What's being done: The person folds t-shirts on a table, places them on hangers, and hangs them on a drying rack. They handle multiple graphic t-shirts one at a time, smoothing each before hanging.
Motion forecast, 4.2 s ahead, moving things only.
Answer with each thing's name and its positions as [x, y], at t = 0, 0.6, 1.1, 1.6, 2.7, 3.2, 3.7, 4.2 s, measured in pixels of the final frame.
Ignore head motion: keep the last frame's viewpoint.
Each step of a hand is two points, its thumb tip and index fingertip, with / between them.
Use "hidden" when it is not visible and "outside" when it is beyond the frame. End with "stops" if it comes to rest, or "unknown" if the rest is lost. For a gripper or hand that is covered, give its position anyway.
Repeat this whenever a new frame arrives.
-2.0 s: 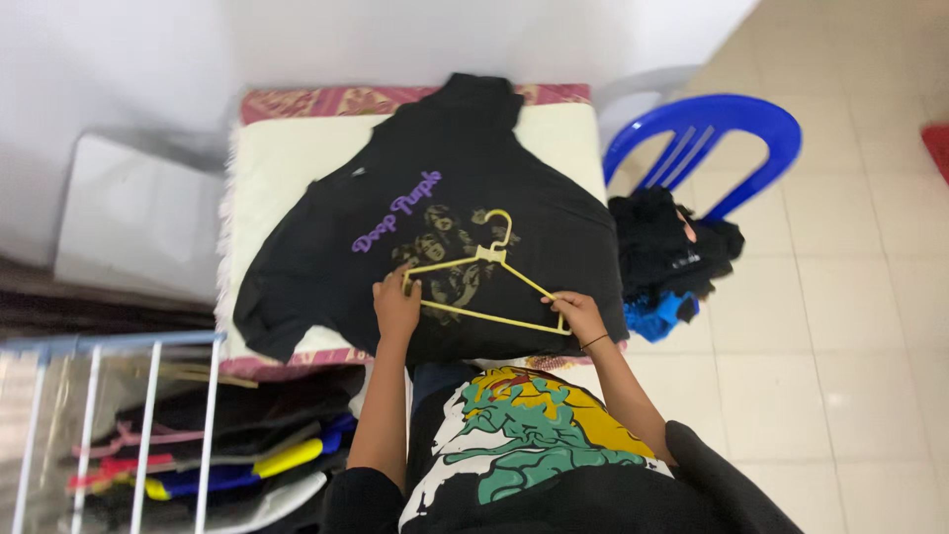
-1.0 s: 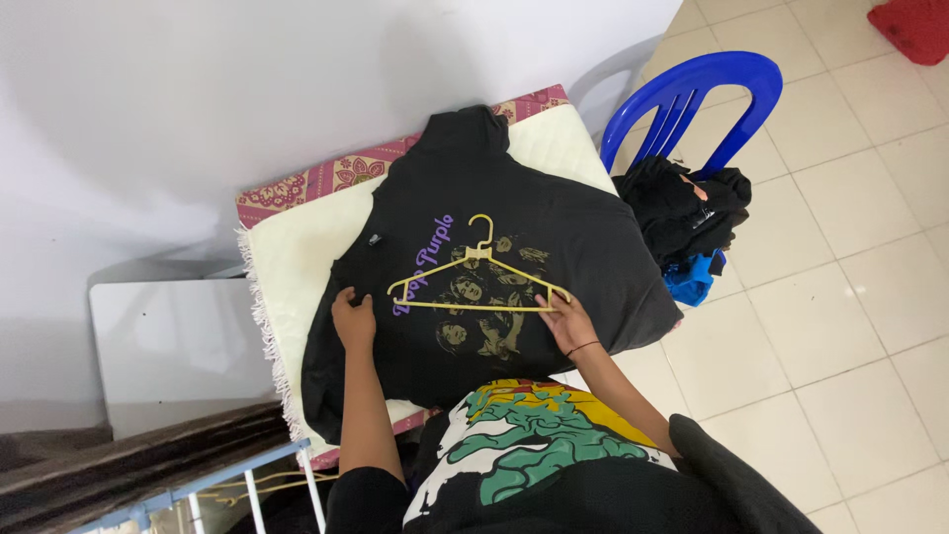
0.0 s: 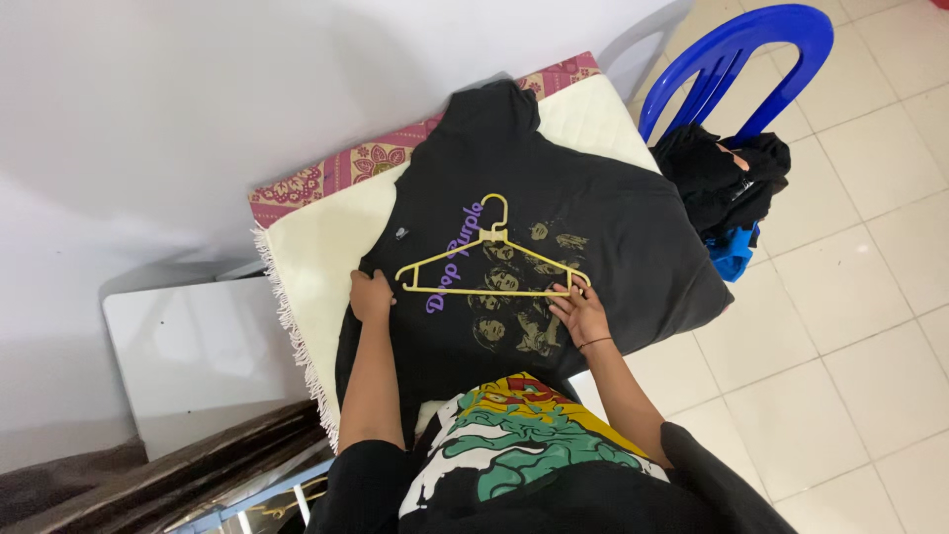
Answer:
yellow plastic hanger: [492, 248] [444, 202] [442, 179] [469, 157] [386, 234] [367, 246] [352, 259] [343, 260]
black Deep Purple t-shirt: [519, 260] [527, 261] [534, 268] [537, 266] [526, 267] [521, 262] [518, 254] [514, 256]
left hand: [377, 273]/[371, 280] [370, 275]/[371, 281] [374, 267]/[378, 269] [376, 252]/[380, 254] [363, 274]/[364, 276] [356, 256]/[354, 261] [350, 273]/[357, 287] [345, 276]/[349, 288]
right hand: [574, 288]/[571, 278] [526, 237]/[533, 220] [549, 176]/[550, 157] [576, 169]/[578, 150] [477, 193]/[473, 170] [438, 197]/[433, 185] [415, 198]/[410, 189] [421, 214]/[428, 188]

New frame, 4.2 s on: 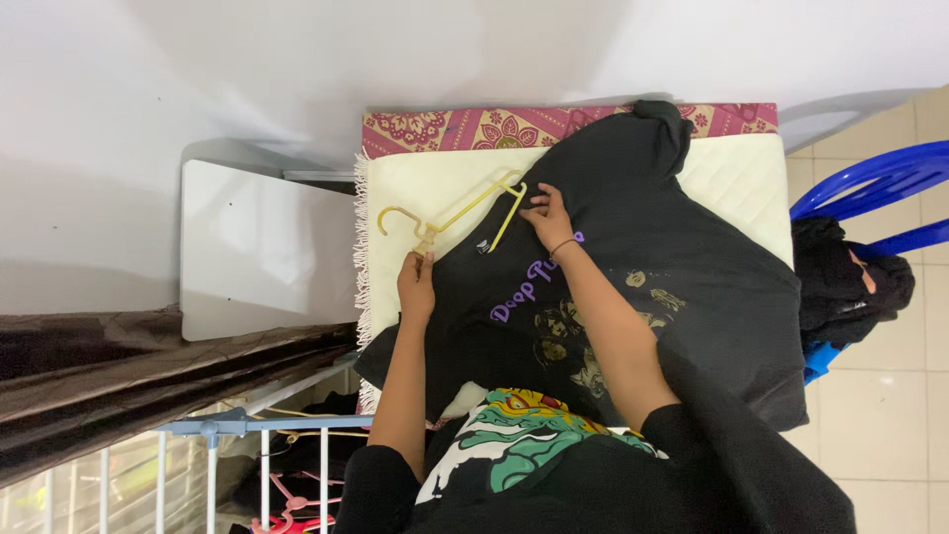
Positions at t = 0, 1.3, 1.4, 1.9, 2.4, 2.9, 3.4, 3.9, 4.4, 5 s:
yellow plastic hanger: [433, 236] [462, 252] [465, 253] [506, 278] [488, 256] [474, 264] [482, 262] [486, 266] [491, 276] [536, 260]
black Deep Purple t-shirt: [593, 282] [596, 284] [597, 282] [604, 289] [605, 307] [604, 317] [634, 320] [603, 309] [606, 316] [604, 327]
left hand: [429, 254]/[429, 266] [457, 277]/[452, 272] [460, 276]/[451, 265] [494, 306]/[487, 303] [479, 273]/[472, 284] [466, 290]/[467, 290] [625, 383]/[644, 343] outside outside outside
right hand: [523, 211]/[540, 184] [564, 167]/[565, 165] [563, 171]/[568, 163] [581, 199]/[586, 197] [547, 230]/[546, 216] [564, 236]/[568, 213] [539, 259]/[539, 246] [543, 265]/[546, 257] [548, 271]/[551, 263] [599, 273]/[600, 259]

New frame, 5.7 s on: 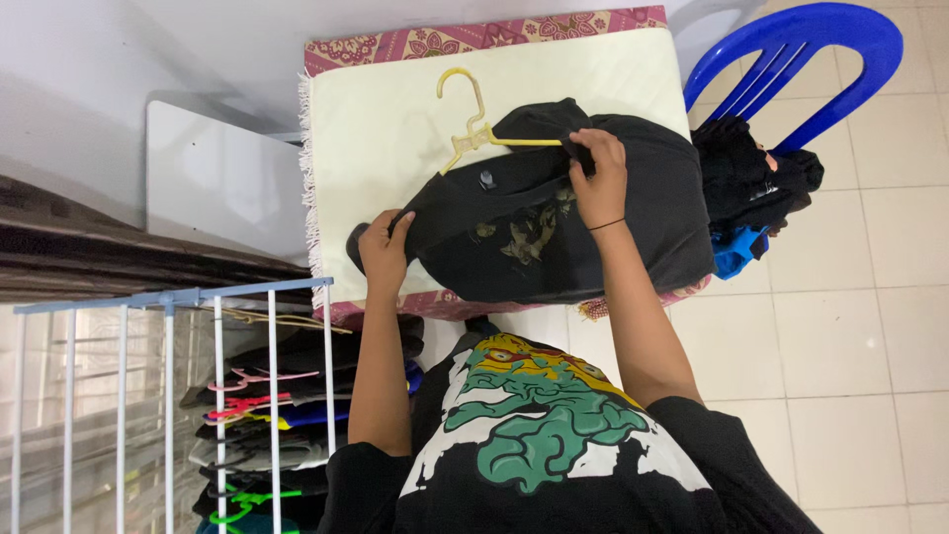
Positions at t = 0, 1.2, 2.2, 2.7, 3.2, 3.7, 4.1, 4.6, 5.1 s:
yellow plastic hanger: [479, 142] [418, 187] [300, 187] [313, 242] [261, 304] [264, 383] [285, 422] [325, 448] [370, 396]
black Deep Purple t-shirt: [541, 220] [534, 214] [458, 234] [443, 261] [421, 304] [365, 386] [334, 456] [344, 487] [384, 436]
left hand: [411, 213]/[407, 215] [389, 273]/[404, 281] [296, 284]/[319, 287] [261, 324]/[278, 329] [224, 391]/[243, 391] [229, 488]/[252, 494] [256, 533]/outside outside [364, 518]/[354, 508]
right hand: [575, 160]/[575, 136] [481, 280]/[489, 243] [478, 313]/[480, 304] [435, 218]/[453, 148] [389, 259]/[384, 239] [317, 307]/[287, 273] [300, 414]/[314, 406] [337, 434]/[342, 441] [379, 382]/[386, 386]

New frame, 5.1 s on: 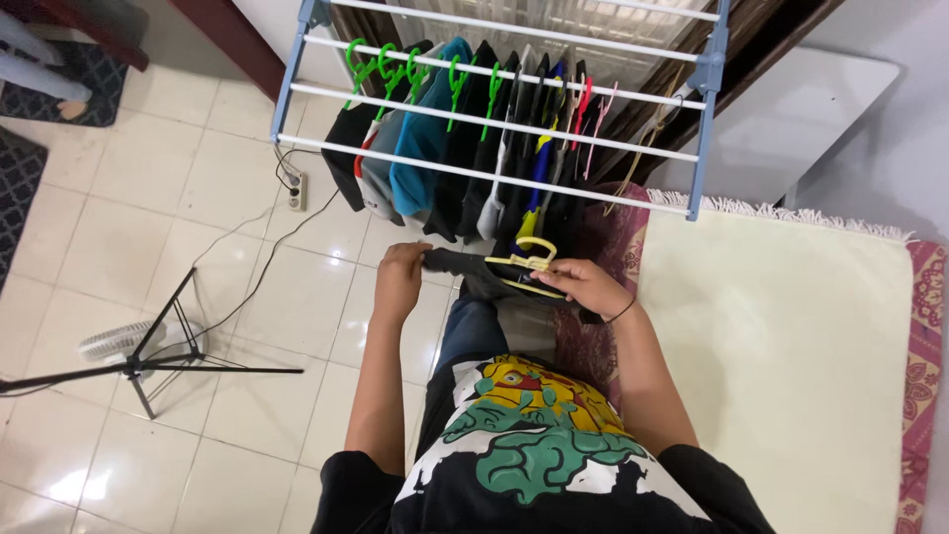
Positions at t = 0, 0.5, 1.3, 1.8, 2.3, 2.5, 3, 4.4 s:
yellow plastic hanger: [528, 264] [539, 282] [568, 283] [582, 292] [569, 308] [571, 308] [579, 284] [600, 116]
black Deep Purple t-shirt: [489, 279] [501, 301] [516, 272] [553, 290] [566, 286] [553, 278] [549, 262] [575, 180]
left hand: [418, 257]/[427, 247] [433, 278]/[441, 269] [464, 246]/[466, 244] [533, 250]/[532, 244] [590, 241]/[585, 224] [572, 222]/[564, 210] [522, 232]/[522, 217] [538, 195]/[544, 174]
right hand: [544, 278]/[535, 279] [556, 296]/[545, 295] [570, 305]/[567, 312] [583, 305]/[574, 318] [567, 323]/[561, 343] [571, 323]/[561, 337] [575, 300]/[576, 306] [584, 151]/[589, 143]

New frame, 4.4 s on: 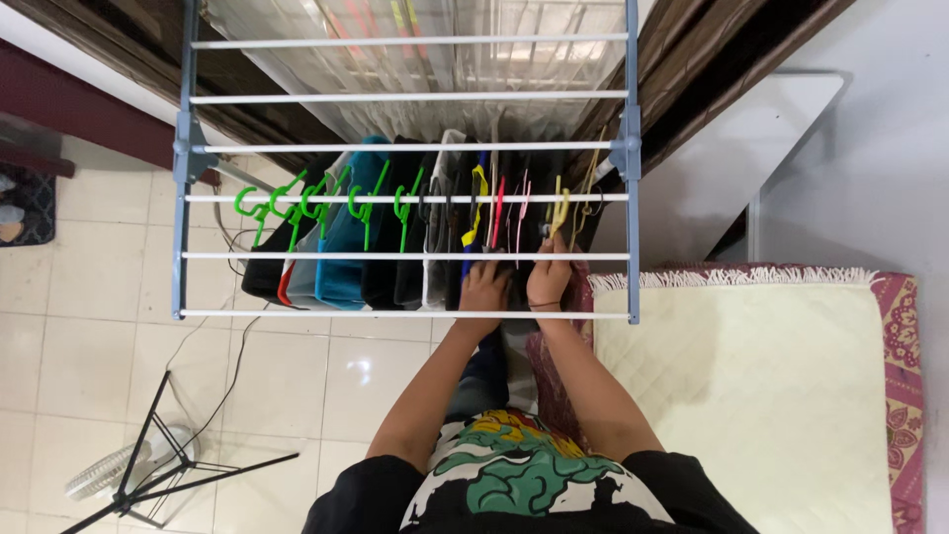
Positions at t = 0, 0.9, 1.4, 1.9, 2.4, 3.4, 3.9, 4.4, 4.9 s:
black Deep Purple t-shirt: [543, 274] [561, 263] stops
left hand: [507, 294]/[510, 270] [500, 304]/[488, 279] [622, 422]/[650, 406] [664, 501]/[702, 487] outside/[727, 531] outside outside outside outside
right hand: [547, 243]/[550, 231] [539, 311]/[550, 277] [658, 417]/[682, 400] outside outside outside outside outside outside

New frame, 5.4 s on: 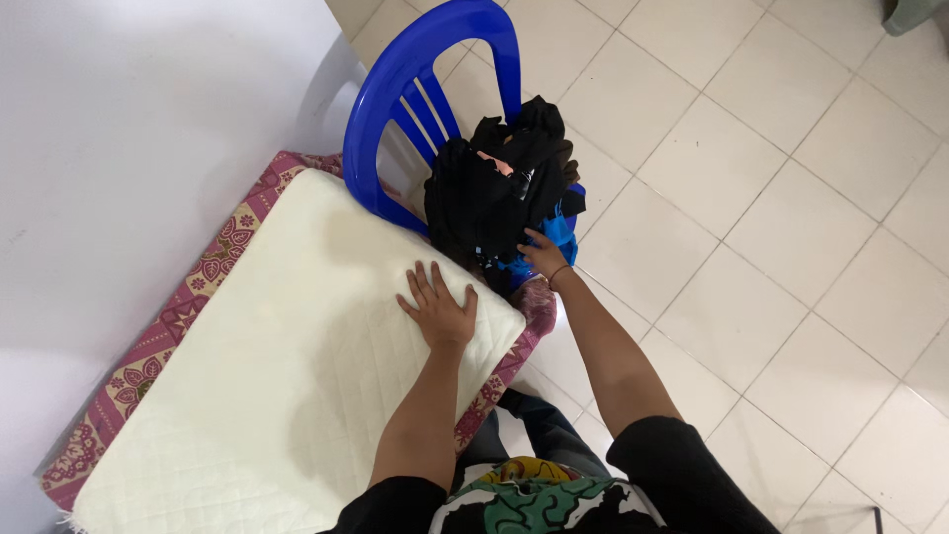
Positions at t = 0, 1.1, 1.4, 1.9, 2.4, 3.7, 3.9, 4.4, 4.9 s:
black t-shirt with pink print: [486, 188] [474, 223] [467, 252] [410, 396] outside [306, 481] [304, 488] [309, 529] [315, 529]
left hand: [469, 288]/[430, 264] [467, 291]/[426, 270] [453, 287]/[423, 270] [364, 420]/[374, 396] outside outside outside outside outside
right hand: [517, 247]/[525, 228] [486, 231]/[495, 233] [465, 246]/[480, 247] [453, 509]/[458, 493] [350, 405]/[347, 384] [389, 401]/[384, 388] [403, 418]/[410, 395] outside [340, 499]/[332, 493]

